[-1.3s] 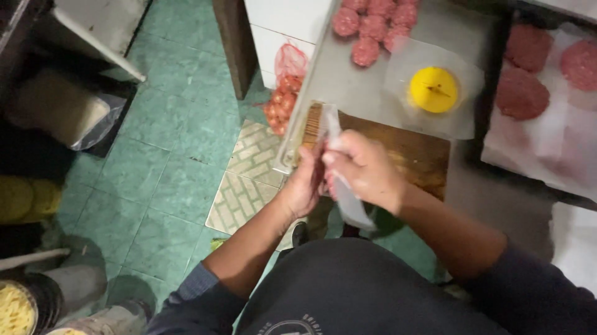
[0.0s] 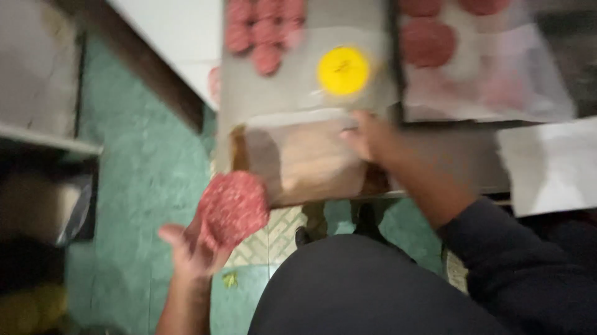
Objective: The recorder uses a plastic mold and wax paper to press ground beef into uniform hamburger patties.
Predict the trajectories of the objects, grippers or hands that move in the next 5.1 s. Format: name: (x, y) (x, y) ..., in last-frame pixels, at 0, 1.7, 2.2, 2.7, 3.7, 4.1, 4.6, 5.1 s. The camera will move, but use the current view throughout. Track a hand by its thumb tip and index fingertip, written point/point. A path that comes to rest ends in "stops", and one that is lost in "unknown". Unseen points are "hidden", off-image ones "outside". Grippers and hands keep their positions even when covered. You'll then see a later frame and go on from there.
yellow plastic press disc: (343, 71) (343, 71) (343, 71) (343, 71) (343, 71) (331, 75) (308, 92) (222, 208)
translucent wax paper sheet: (303, 156) (325, 148) (325, 148) (325, 148) (293, 157) (300, 156) stops
translucent wax paper sheet: (343, 70) (343, 70) (343, 70) (343, 70) (343, 70) (343, 70) (328, 76) (315, 58)
flat ground beef patty: (234, 207) (481, 39) stops
ground beef portion: (267, 60) (267, 60) (274, 66) (244, 68) (284, 122) (304, 149) stops
left hand: (159, 230)/(225, 184) (433, 35)/(424, 17) (270, 39)/(264, 52) (251, 67)/(243, 67) (321, 166)/(308, 129) (335, 89)/(331, 68) (303, 83)/(299, 79) (213, 211)/(210, 205)

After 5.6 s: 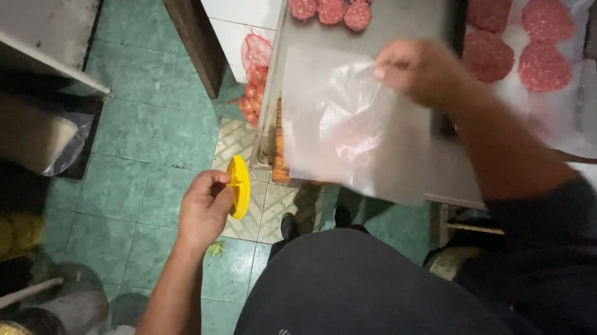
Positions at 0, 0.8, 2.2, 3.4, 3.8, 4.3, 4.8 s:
yellow plastic press disc: (239, 187) (239, 201) (331, 143) (322, 151) (320, 154) (319, 147) (325, 149)
yellow plastic ring mold: (390, 68) (390, 68) (334, 145) (324, 147) (324, 147) (324, 147) (347, 95)
translucent wax paper sheet: (354, 126) (332, 139) (331, 149) stops
left hand: (230, 189)/(228, 181) (234, 201)/(230, 191) (335, 150)/(332, 137) (332, 159)/(327, 151) (332, 155)/(329, 159) (333, 152)/(328, 152) (335, 152)/(316, 140)
right hand: (380, 75)/(381, 76) (314, 169)/(307, 132) (344, 171)/(349, 123) (350, 166)/(346, 139) (351, 156)/(347, 137) (348, 154)/(344, 133) (368, 129)/(374, 115)

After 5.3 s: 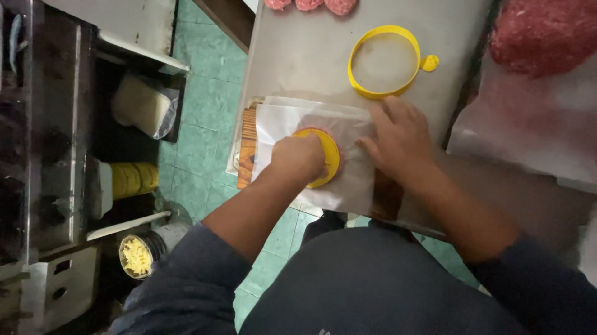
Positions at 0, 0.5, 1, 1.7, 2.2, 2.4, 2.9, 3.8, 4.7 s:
yellow plastic press disc: (313, 157) (314, 156) (319, 153) (327, 152) (318, 154) (318, 154) (311, 157) (324, 156) (303, 157)
left hand: (322, 176)/(310, 156) (316, 168)/(307, 153) (320, 157)/(314, 145) (335, 161)/(321, 153) (319, 163)/(314, 155) (315, 161)/(312, 155) (311, 166)/(306, 155) (320, 171)/(318, 159) (300, 158)/(300, 154)
right hand: (361, 143)/(372, 106) (368, 142)/(381, 121) (370, 142)/(383, 125) (366, 142)/(378, 124) (369, 143)/(381, 132) (369, 140)/(383, 133) (370, 141)/(383, 132) (372, 142)/(384, 136) (370, 134)/(385, 130)

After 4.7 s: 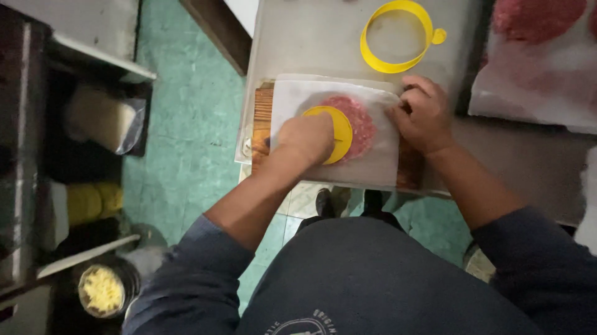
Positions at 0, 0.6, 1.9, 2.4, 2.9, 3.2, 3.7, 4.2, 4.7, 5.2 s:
yellow plastic press disc: (326, 135) (300, 163) (421, 23) stops
translucent wax paper sheet: (336, 130) (336, 130) (350, 121) (316, 149) (293, 152) (319, 137) (327, 141) (385, 81) (384, 104) (361, 136)
translucent wax paper sheet: (336, 133) (310, 115) (421, 28) stops
ground beef portion: (342, 128) (342, 128) (342, 128) (311, 140) (275, 155) (288, 146) (304, 140) (275, 127) (239, 155) (309, 159)
left hand: (323, 136)/(321, 134) (296, 162)/(288, 156) (290, 146)/(279, 135) (279, 125)/(314, 112) (209, 140)/(284, 110) (209, 143)/(293, 114) (218, 138)/(300, 111) (169, 149)/(252, 94) (137, 194)/(229, 132) (204, 188)/(299, 135)
right hand: (390, 109)/(405, 103) (337, 135)/(344, 136) (405, 106)/(411, 102) (302, 129)/(297, 123) (270, 121)/(258, 85) (287, 105)/(277, 93) (313, 93)/(308, 90) (511, 1)/(505, 5) (444, 98)/(447, 86) (430, 123)/(443, 84)

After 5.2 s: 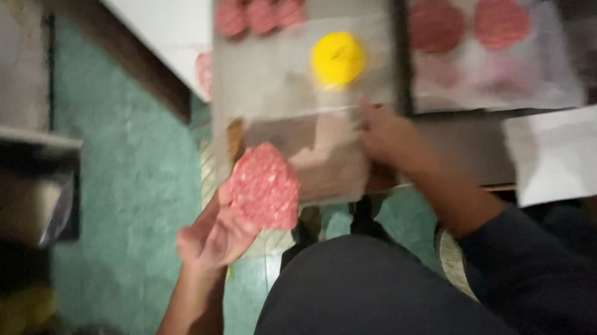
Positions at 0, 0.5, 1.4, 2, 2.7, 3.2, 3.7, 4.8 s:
yellow plastic press disc: (338, 59) (338, 59) (338, 59) (338, 59) (338, 59) (338, 59) (338, 59) (323, 53)
ground beef portion: (264, 187) (467, 115) (494, 80) (482, 76) stops
ground beef ball: (290, 12) (290, 12) (290, 12) (290, 12) (284, 24) (281, 21) (266, 141) (291, 154)
left hand: (170, 237)/(250, 169) (493, 86)/(480, 84) (493, 69)/(472, 58) (436, 148)/(430, 130) (292, 20)/(282, 3) (289, 15)/(281, 4) (278, 137)/(269, 122) (330, 59)/(327, 39)
right hand: (358, 135)/(359, 103) (507, 97)/(478, 97) (524, 66)/(519, 58) (507, 120)/(500, 100) (402, 154)/(406, 145) (397, 159)/(404, 147) (384, 147)/(388, 141) (355, 65)/(364, 37)

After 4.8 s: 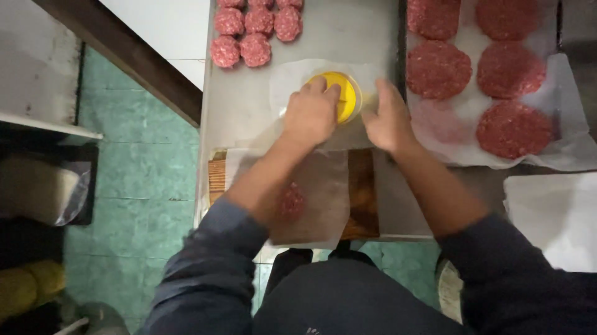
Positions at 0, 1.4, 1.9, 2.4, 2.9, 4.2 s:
yellow plastic press disc: (332, 98) (198, 221) (203, 228) (202, 235) (203, 244) hidden
yellow plastic ring mold: (337, 98) (337, 98) (337, 98) (337, 98) (307, 135) (328, 232)
translucent wax paper sheet: (326, 100) (287, 200) (290, 196) (282, 199) (287, 200) (287, 200)
left hand: (337, 109)/(336, 88) (188, 232)/(184, 227) (193, 237)/(191, 233) (190, 245)/(188, 239) (192, 252)/(189, 246) unknown
right hand: (367, 111)/(379, 83) (324, 187)/(328, 164) (333, 191)/(344, 166) (272, 235)/(260, 194) (327, 163)/(336, 154) (363, 235)/(352, 204)

